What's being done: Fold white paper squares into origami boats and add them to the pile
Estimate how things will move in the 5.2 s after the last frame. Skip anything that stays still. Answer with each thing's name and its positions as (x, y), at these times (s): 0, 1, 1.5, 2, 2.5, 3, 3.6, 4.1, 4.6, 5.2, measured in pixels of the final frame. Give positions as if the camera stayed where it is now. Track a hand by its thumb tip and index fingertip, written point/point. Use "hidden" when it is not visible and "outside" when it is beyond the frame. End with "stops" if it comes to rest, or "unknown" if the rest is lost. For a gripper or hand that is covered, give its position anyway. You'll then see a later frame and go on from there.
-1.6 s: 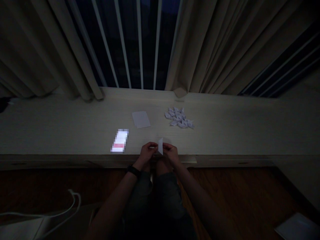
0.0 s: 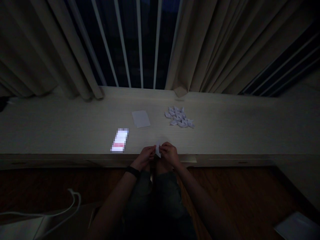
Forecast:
white origami paper boat: (158, 151) (158, 151) (159, 151) (157, 148) (157, 145) (159, 144) (159, 145) (158, 144) (158, 145) (166, 140)
right hand: (160, 149)/(157, 149) (161, 151)/(158, 153) (161, 151)/(158, 152) (161, 146)/(159, 146) (160, 150)/(160, 142) (161, 148)/(161, 151) (162, 148)/(163, 151) (160, 148)/(160, 147) (162, 148)/(161, 149) (170, 142)/(169, 143)

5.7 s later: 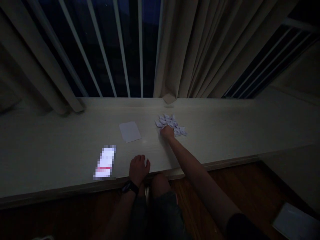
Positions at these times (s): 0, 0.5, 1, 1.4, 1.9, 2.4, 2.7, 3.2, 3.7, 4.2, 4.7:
white paper square: (130, 131) (130, 131) (130, 131) (130, 131) (130, 130) (141, 142) (154, 158) (152, 158) (151, 160) (149, 162) (149, 162)
left hand: (148, 161)/(146, 161) (147, 161)/(146, 161) (146, 158)/(145, 157) (137, 142)/(133, 134) (133, 141)/(134, 140) (146, 150)/(142, 151) (154, 156)/(154, 160) (150, 154)/(149, 155) unknown
right hand: (163, 131)/(164, 130) (164, 125)/(167, 124) (162, 151)/(161, 152) (162, 149)/(163, 151) (162, 149)/(163, 151) (162, 150)/(162, 148) (160, 156)/(162, 146) (156, 156)/(155, 151) (153, 158)/(153, 150) (149, 157)/(150, 152) (150, 156)/(152, 152)

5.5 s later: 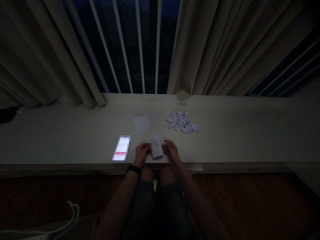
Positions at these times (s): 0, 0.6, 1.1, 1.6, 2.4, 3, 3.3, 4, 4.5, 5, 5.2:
white paper square: (157, 148) (157, 144) (165, 142) (161, 154) (161, 155) (161, 156) (160, 152) (160, 156) stops
left hand: (151, 145)/(150, 145) (150, 144)/(149, 145) (154, 147)/(154, 146) (157, 151)/(157, 148) (158, 151)/(158, 152) (159, 152)/(159, 152) (158, 149)/(157, 149) (158, 150)/(157, 146) stops
right hand: (166, 143)/(165, 141) (163, 148)/(162, 142) (173, 142)/(167, 143) (166, 148)/(168, 148) (164, 148)/(166, 145) (164, 148)/(166, 145) (164, 147)/(165, 142) (161, 150)/(161, 146) stops

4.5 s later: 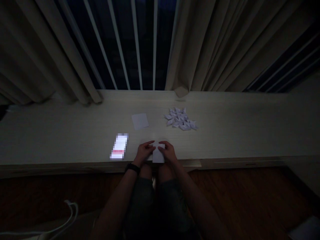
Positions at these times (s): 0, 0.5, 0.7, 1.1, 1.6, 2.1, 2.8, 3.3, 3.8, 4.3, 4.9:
right hand: (159, 148)/(159, 143) (159, 148)/(159, 144) (159, 148)/(159, 143) (159, 147)/(160, 141) (158, 152)/(155, 146) (157, 152)/(154, 146) (159, 143)/(162, 136) (159, 146)/(161, 140) (160, 146)/(161, 140) (159, 145)/(161, 140) (162, 141)/(163, 146)

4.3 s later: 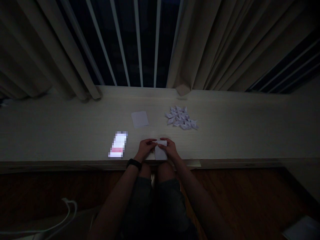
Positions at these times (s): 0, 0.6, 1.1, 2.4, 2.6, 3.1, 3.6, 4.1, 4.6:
right hand: (160, 145)/(161, 140) (162, 141)/(163, 145) (161, 141)/(164, 145) (164, 140)/(163, 145) (163, 141)/(162, 144) (164, 142)/(163, 139) (161, 151)/(158, 144) (158, 154)/(158, 144) (157, 155)/(158, 143)

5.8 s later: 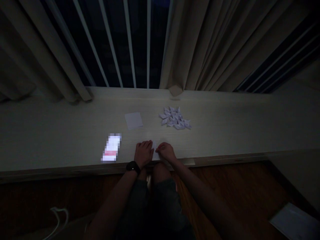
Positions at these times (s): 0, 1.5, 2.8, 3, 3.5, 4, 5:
white paper square: (155, 153) (156, 151) (153, 148) (152, 148) (154, 150) (155, 142) (156, 145)
left hand: (153, 149)/(155, 143) (153, 149)/(154, 143) (149, 149)/(151, 144) (147, 147)/(148, 141) (149, 145)/(149, 143) (149, 144)/(149, 144) (154, 148)/(152, 145)
right hand: (158, 149)/(158, 148) (161, 156)/(160, 154) (152, 150)/(153, 141) (152, 149)/(154, 141) (156, 145)/(157, 143) (160, 144)/(159, 144) (161, 147)/(161, 149)

